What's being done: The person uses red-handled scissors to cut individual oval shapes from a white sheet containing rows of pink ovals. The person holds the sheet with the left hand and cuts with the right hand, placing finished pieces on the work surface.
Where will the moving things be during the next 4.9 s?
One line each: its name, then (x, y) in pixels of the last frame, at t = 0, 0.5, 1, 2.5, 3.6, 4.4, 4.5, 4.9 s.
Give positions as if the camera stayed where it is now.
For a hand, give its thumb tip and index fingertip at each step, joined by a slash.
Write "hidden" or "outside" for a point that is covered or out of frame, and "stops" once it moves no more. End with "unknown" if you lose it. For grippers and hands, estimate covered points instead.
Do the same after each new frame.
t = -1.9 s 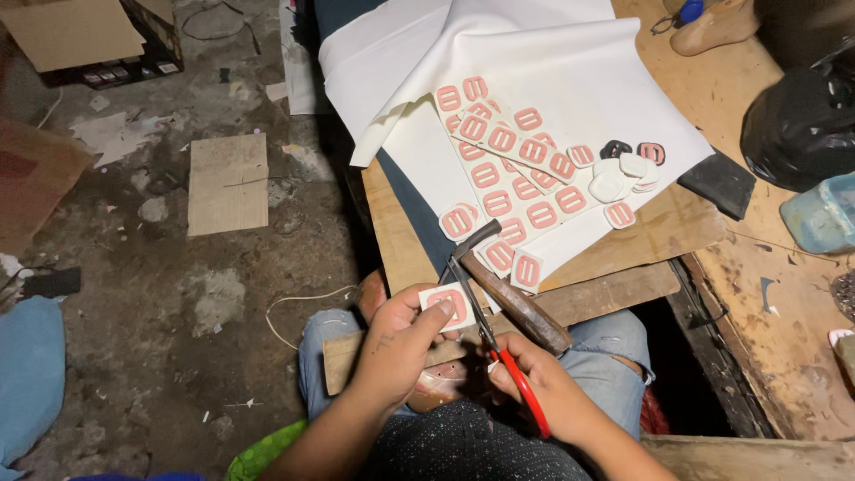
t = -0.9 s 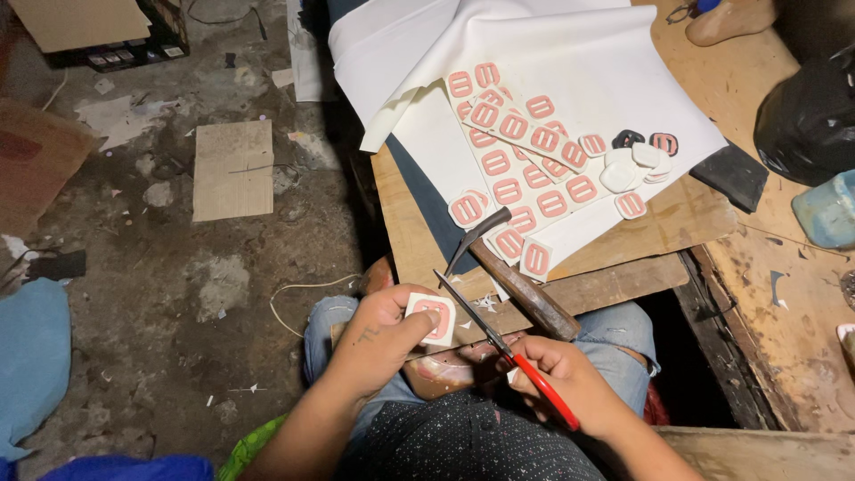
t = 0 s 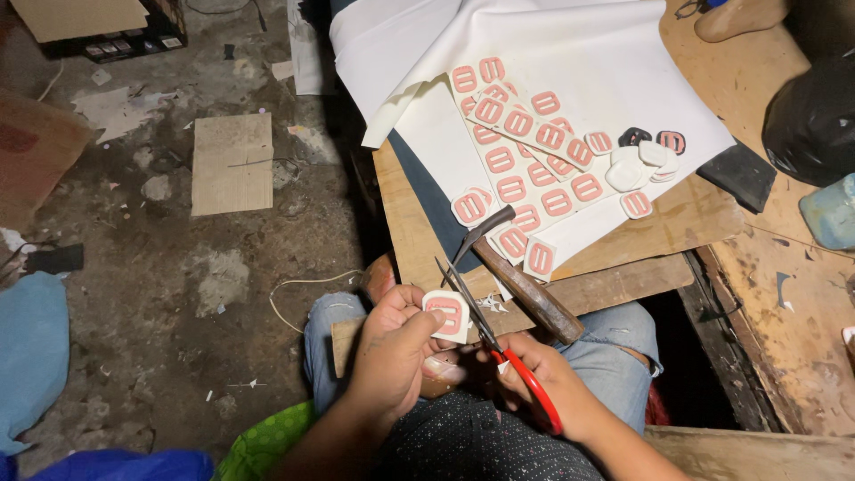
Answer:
red-handled scissors: (492, 342) (503, 339) (490, 343) (495, 342) (574, 316) (509, 342) (510, 345) (521, 352)
white cutout with pink oval: (445, 315) (434, 305) (447, 314) (446, 309) (481, 201) stops
white cutout with pink oval: (540, 258) (540, 258) (540, 258) (540, 258) (543, 256) (467, 308) (464, 310) (454, 312)
left hand: (436, 314)/(431, 301) (427, 309)/(427, 282) (447, 317)/(442, 296) (445, 309)/(437, 291) (531, 261)/(541, 237) (466, 311)/(483, 302) (461, 311)/(481, 303) (457, 314)/(461, 302)
right hand: (496, 371)/(482, 360) (501, 366)/(495, 361) (488, 372)/(483, 355) (494, 366)/(484, 358) (574, 334)/(547, 331) (504, 367)/(492, 354) (506, 372)/(495, 357) (519, 377)/(528, 380)

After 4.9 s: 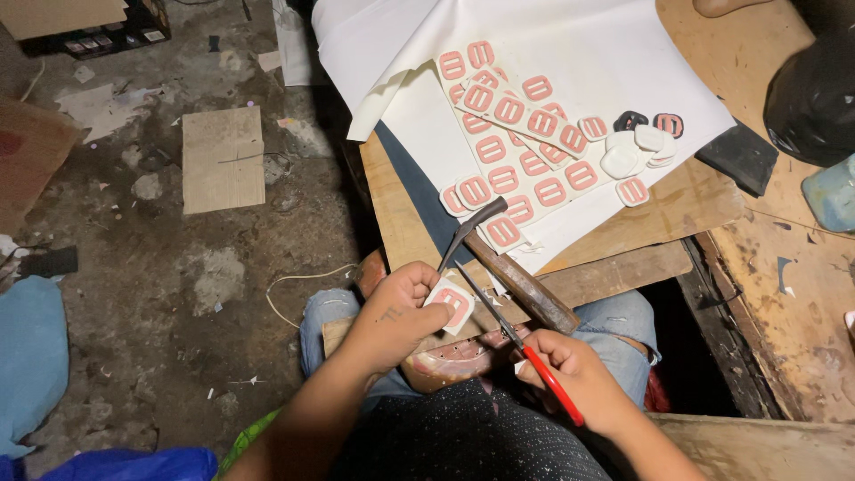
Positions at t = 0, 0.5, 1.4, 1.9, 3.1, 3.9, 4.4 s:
red-handled scissors: (518, 343) (500, 338) (504, 344) (497, 343) (500, 344) (536, 328) (557, 319)
white cutout with pink oval: (449, 306) (453, 308) (449, 310) (449, 315) (453, 314) (465, 224) (459, 176)
left hand: (452, 308)/(456, 295) (458, 311)/(470, 300) (455, 315)/(458, 304) (455, 318)/(467, 308) (455, 314)/(465, 303) (466, 230)/(456, 205) (495, 260)/(497, 241)
right hand: (517, 369)/(527, 371) (497, 362)/(488, 348) (505, 366)/(488, 348) (495, 372)/(487, 352) (498, 368)/(489, 353) (537, 346)/(519, 350) (558, 339)/(533, 339)

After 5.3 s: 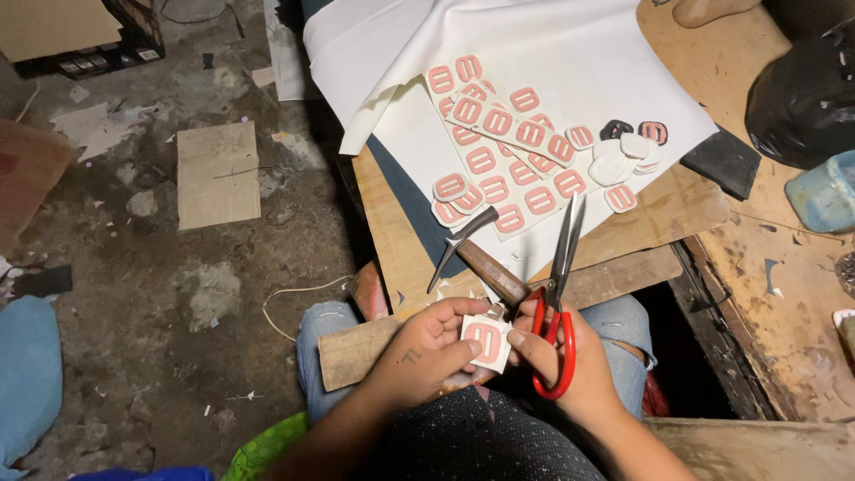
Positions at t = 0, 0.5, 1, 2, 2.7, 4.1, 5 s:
red-handled scissors: (553, 294) (561, 246) (497, 331) (489, 343) (489, 344) (491, 351) (498, 351)
white cutout with pink oval: (484, 342) (449, 313) (433, 306) (432, 312) (439, 318) stops
left hand: (475, 345)/(487, 309) (439, 307)/(443, 299) (433, 303)/(435, 285) (435, 307)/(424, 284) (447, 322)/(456, 311) (446, 328)/(456, 313) (436, 325)/(442, 305)
right hand: (518, 339)/(525, 310) (532, 282)/(547, 267) (492, 357)/(489, 346) (492, 370)/(485, 361) (489, 376)/(482, 360) (491, 380)/(486, 367) (497, 379)/(500, 374)

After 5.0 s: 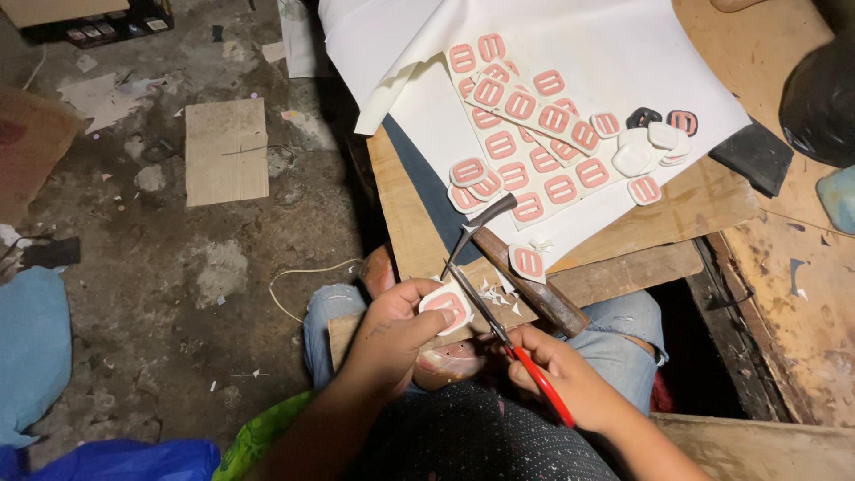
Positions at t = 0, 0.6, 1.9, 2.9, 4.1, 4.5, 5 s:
red-handled scissors: (508, 342) (505, 343) (553, 321) (517, 341) (512, 339) (518, 338) (508, 332)
white cutout with pink oval: (446, 309) (446, 316) (474, 191) stops
white cutout with pink oval: (528, 262) (528, 262) (500, 273) (459, 309) (458, 307) (448, 297) (459, 290)
left hand: (446, 314)/(453, 294) (447, 320)/(467, 307) (511, 276)/(510, 258) (467, 306)/(479, 305) (459, 302)/(453, 288) (452, 297)/(449, 273) (452, 290)/(445, 284)
right hand: (506, 370)/(508, 364) (510, 374)/(506, 365) (557, 337)/(530, 335) (518, 371)/(519, 366) (512, 367)/(501, 356) (516, 365)/(512, 358) (509, 359)/(494, 347)

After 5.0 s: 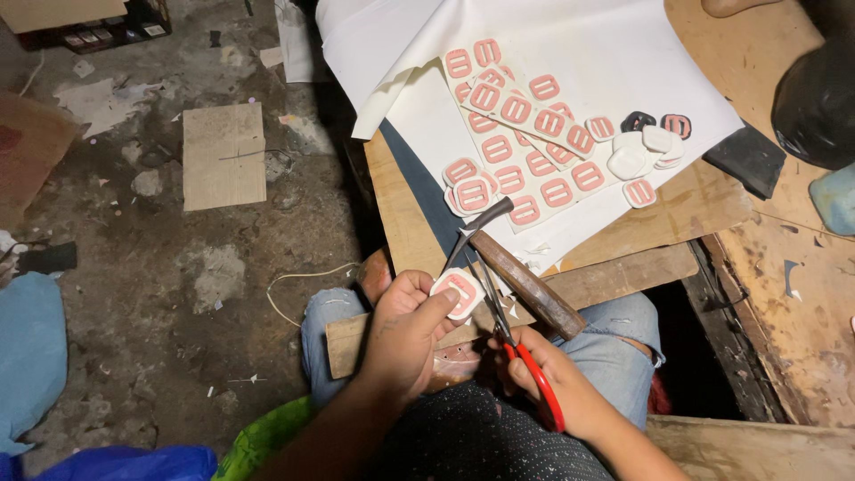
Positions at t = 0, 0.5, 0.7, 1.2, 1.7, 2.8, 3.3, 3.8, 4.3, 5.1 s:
red-handled scissors: (506, 334) (506, 326) (508, 329) (516, 343) (513, 342) (539, 332) (533, 342) (526, 343) (536, 342) (524, 368)
white cutout with pink oval: (457, 293) (468, 290) (469, 291) (457, 294) (463, 309) (480, 198) (485, 186) stops
white strip of pink ovals: (532, 116) (532, 116) (532, 116) (532, 116) (532, 116) (532, 116) (532, 116) (532, 116) (523, 126) (484, 246)
left hand: (450, 293)/(443, 286) (459, 295)/(452, 291) (460, 295)/(452, 293) (451, 291)/(447, 286) (462, 305)/(459, 292) (478, 212)/(457, 180) (509, 286)/(509, 273) (426, 182)/(422, 162) (475, 133)/(497, 86) (447, 286)/(448, 270)
right hand: (507, 362)/(493, 349) (502, 352)/(488, 337) (507, 351)/(490, 340) (518, 369)/(501, 354) (510, 373)/(496, 349) (542, 355)/(523, 352) (581, 355)/(505, 374) (566, 360)/(502, 366) (570, 371)/(514, 362) (525, 401)/(524, 385)

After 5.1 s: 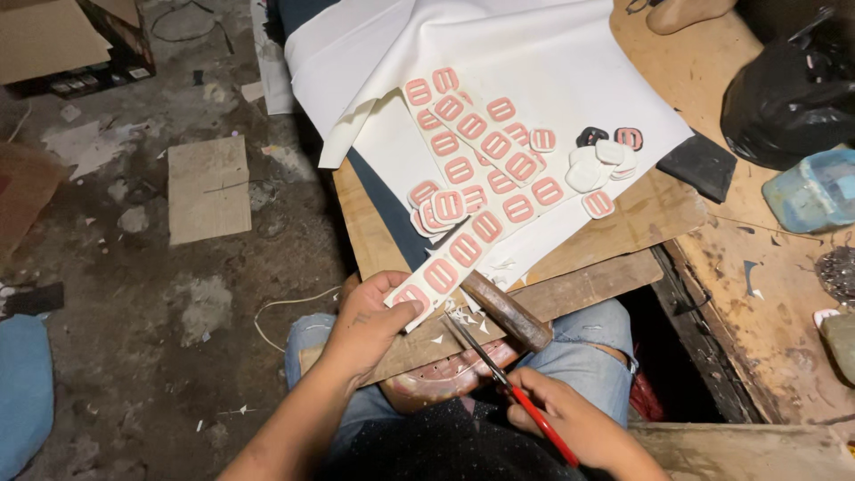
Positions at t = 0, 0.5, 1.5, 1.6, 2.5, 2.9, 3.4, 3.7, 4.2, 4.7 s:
red-handled scissors: (505, 382) (475, 367) (478, 362) (480, 363) (490, 365) (482, 365) (495, 374) (489, 369) (484, 366) (493, 370)
white strip of pink ovals: (453, 263) (455, 289) (479, 269) stops
white cutout with pink oval: hidden (410, 329) (426, 331) (431, 335) (430, 337) (432, 337) (424, 339) (429, 337) (436, 341) (429, 337)
left hand: (422, 305)/(424, 288) (420, 330)/(415, 311) (431, 335)/(444, 321) (436, 338)/(450, 325) (434, 340)/(440, 325) (438, 340)/(453, 332) (431, 345)/(444, 333) (434, 341)/(448, 331) (444, 345)/(457, 335) (430, 340)/(449, 330)
right hand: (507, 415)/(506, 399) (476, 397)/(489, 397) (482, 389)/(467, 376) (481, 389)/(469, 379) (491, 391)/(484, 383) (486, 392)/(474, 379) (498, 401)/(502, 403) (491, 397)/(481, 385) (486, 396)/(483, 385) (495, 397)/(487, 391)

